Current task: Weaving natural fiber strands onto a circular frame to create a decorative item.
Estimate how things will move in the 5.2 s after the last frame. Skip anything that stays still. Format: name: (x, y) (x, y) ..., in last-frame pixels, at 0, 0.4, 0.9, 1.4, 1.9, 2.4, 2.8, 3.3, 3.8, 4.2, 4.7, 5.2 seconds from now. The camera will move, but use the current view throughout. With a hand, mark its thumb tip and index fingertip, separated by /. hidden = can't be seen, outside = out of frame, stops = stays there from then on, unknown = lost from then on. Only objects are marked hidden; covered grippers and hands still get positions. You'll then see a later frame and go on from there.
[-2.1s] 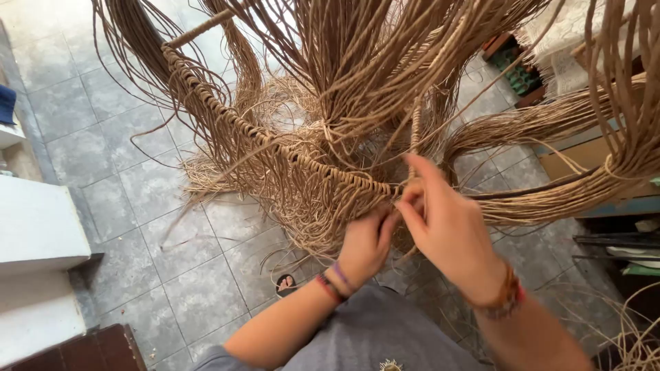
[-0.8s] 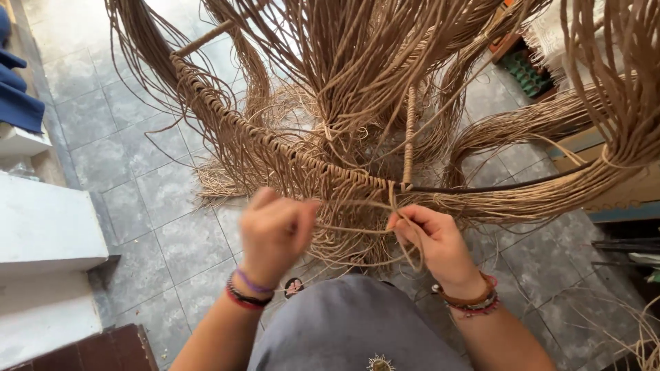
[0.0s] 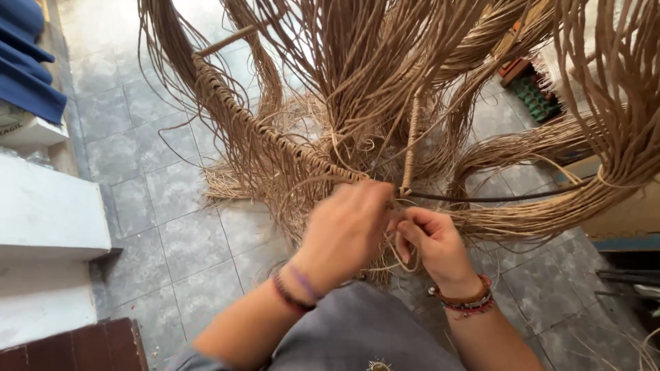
long tan fiber strand: (397, 211) (392, 214) (387, 213) (382, 215) (390, 217) (393, 216) (402, 206) (389, 201) (383, 207) (376, 264) hidden hidden
left hand: (393, 210)/(390, 196) (271, 189)/(259, 196) (260, 185)/(249, 188) (339, 198)/(329, 194) (358, 208)/(354, 175) (330, 205)/(343, 190) (382, 176)/(393, 210) (325, 129)/(347, 170) (339, 193)/(364, 231) (392, 271)/(390, 272) (382, 324)/(391, 328) outside
right hand: (398, 223)/(391, 231) (402, 225)/(394, 230) (398, 228)/(391, 233) (389, 227)/(380, 236) (394, 225)/(387, 231) (399, 227)/(389, 231) (408, 226)/(408, 220) (396, 231)/(383, 232) (384, 233)/(380, 242) (382, 220)/(374, 231) (366, 316)/(371, 300) outside

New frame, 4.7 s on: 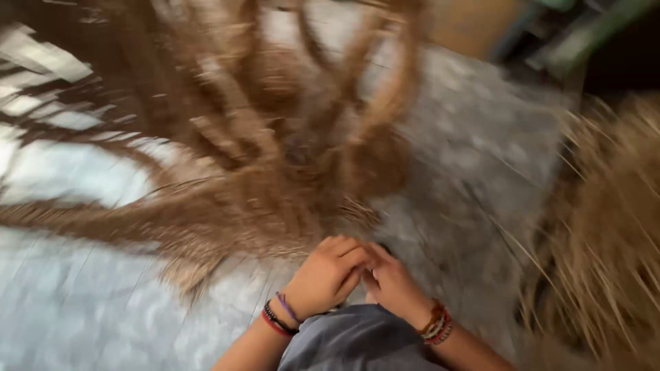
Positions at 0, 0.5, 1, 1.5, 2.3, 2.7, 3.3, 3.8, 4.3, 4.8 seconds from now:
long tan fiber strand: hidden hidden hidden outside outside outside (612, 362) (525, 366) (476, 369) (456, 364)
left hand: (361, 270)/(369, 266) (644, 355)/(652, 366) outside outside outside outside/(621, 365) (608, 334)/(615, 350) (516, 356)/outside (446, 343)/(447, 359) (439, 351)/outside
right hand: (359, 270)/(354, 254) (630, 357)/(629, 352) outside outside outside outside outside outside/(639, 366) (586, 367)/(561, 361) (539, 328)/(512, 308)

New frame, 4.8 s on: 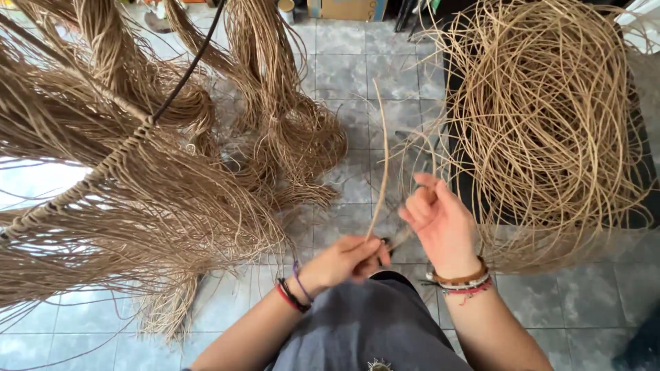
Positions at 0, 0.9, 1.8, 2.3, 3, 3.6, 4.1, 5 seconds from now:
long tan fiber strand: (392, 243) (356, 200) (347, 237) (307, 200) (294, 249) (261, 242) (256, 222) (230, 150)
left hand: (378, 241)/(385, 263) (366, 248)/(358, 219) (357, 249)/(352, 227) (217, 250)/(221, 251) (294, 265)/(289, 257) (210, 291)/(217, 274) (242, 245)/(245, 250) (209, 165)/(210, 172)
right hand: (440, 183)/(416, 178) (361, 210)/(353, 227) (357, 226)/(357, 231) (394, 203)/(394, 209) (306, 245)/(297, 246) (312, 215)/(322, 221) (270, 208)/(265, 213) (250, 130)/(254, 133)

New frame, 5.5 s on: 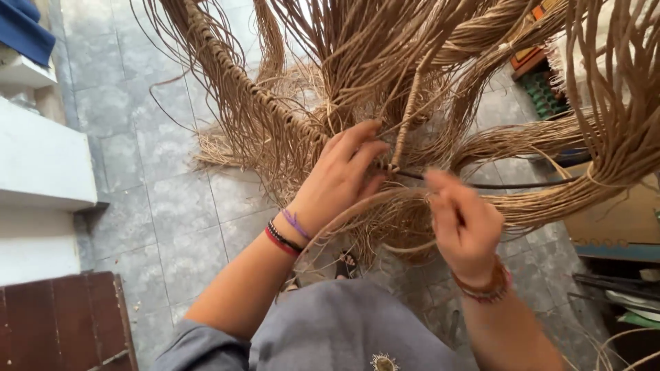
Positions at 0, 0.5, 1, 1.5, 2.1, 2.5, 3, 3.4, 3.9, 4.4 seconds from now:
long tan fiber strand: (397, 192) (364, 131) (372, 151) (401, 191) (390, 188) (397, 184) (382, 194) (391, 192) (381, 194) (384, 197)
left hand: (381, 178)/(385, 147) (285, 193)/(299, 184) (403, 189)/(385, 187) (378, 215)/(375, 231) (381, 208)/(386, 207) (401, 174)/(388, 159) (302, 181)/(295, 199) (384, 189)/(383, 172) (375, 198)/(365, 183) (378, 199)/(390, 168)
right hand: (435, 196)/(434, 191) (393, 136)/(387, 136) (395, 171)/(384, 157) (398, 213)/(395, 196) (382, 215)/(389, 210) (397, 202)/(396, 191) (395, 203)/(388, 212) (393, 203)/(385, 210) (383, 213)/(371, 214) (382, 217)/(371, 218)

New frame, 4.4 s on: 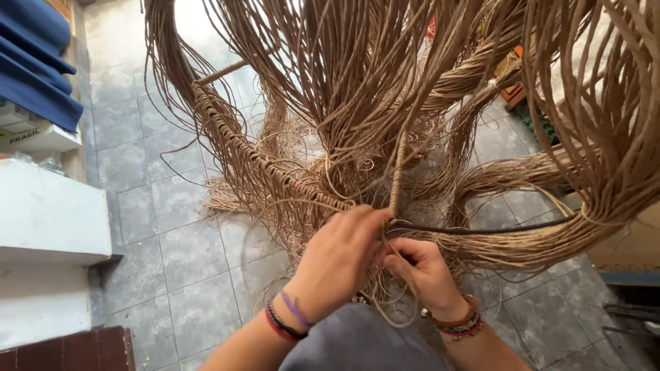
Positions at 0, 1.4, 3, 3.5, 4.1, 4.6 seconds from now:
long tan fiber strand: (386, 239) (385, 232) (378, 238) (383, 239) (390, 225) (383, 221)
left hand: (380, 242)/(388, 212) (368, 265)/(391, 241) (377, 300)/(374, 307) (409, 289)/(397, 285) (392, 233)/(395, 208) (386, 226)/(382, 212)
right hand: (386, 259)/(376, 259) (398, 256)/(380, 245) (397, 268)/(395, 273) (403, 236)/(408, 229) (409, 230)/(419, 225) (405, 228)/(419, 228)

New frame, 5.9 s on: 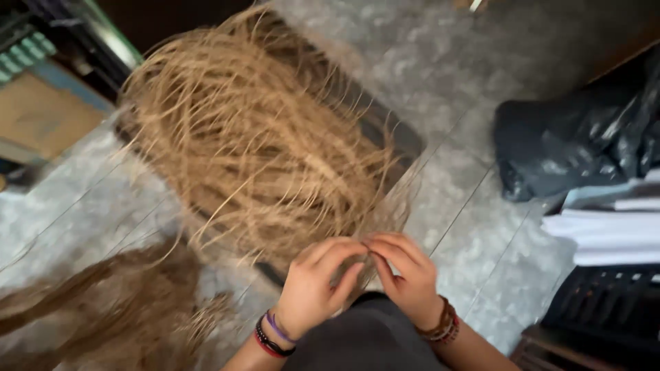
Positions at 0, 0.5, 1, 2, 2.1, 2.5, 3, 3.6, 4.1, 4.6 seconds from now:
circular metal frame with hanging fiber cords: (88, 309) (88, 309) (88, 309) (88, 309) (88, 309) (88, 309) (88, 309) outside outside outside
small fiber offcut: hidden hidden hidden (233, 330) outside hidden hidden hidden hidden hidden
left hand: (359, 263)/(364, 252) (384, 152)/(382, 139) (374, 135)/(371, 124) (233, 339)/(230, 349) outside outside outside outside outside outside
right hand: (373, 255)/(366, 245) (373, 148)/(361, 125) (365, 145)/(353, 126) (253, 316)/(258, 315) outside outside outside outside outside outside

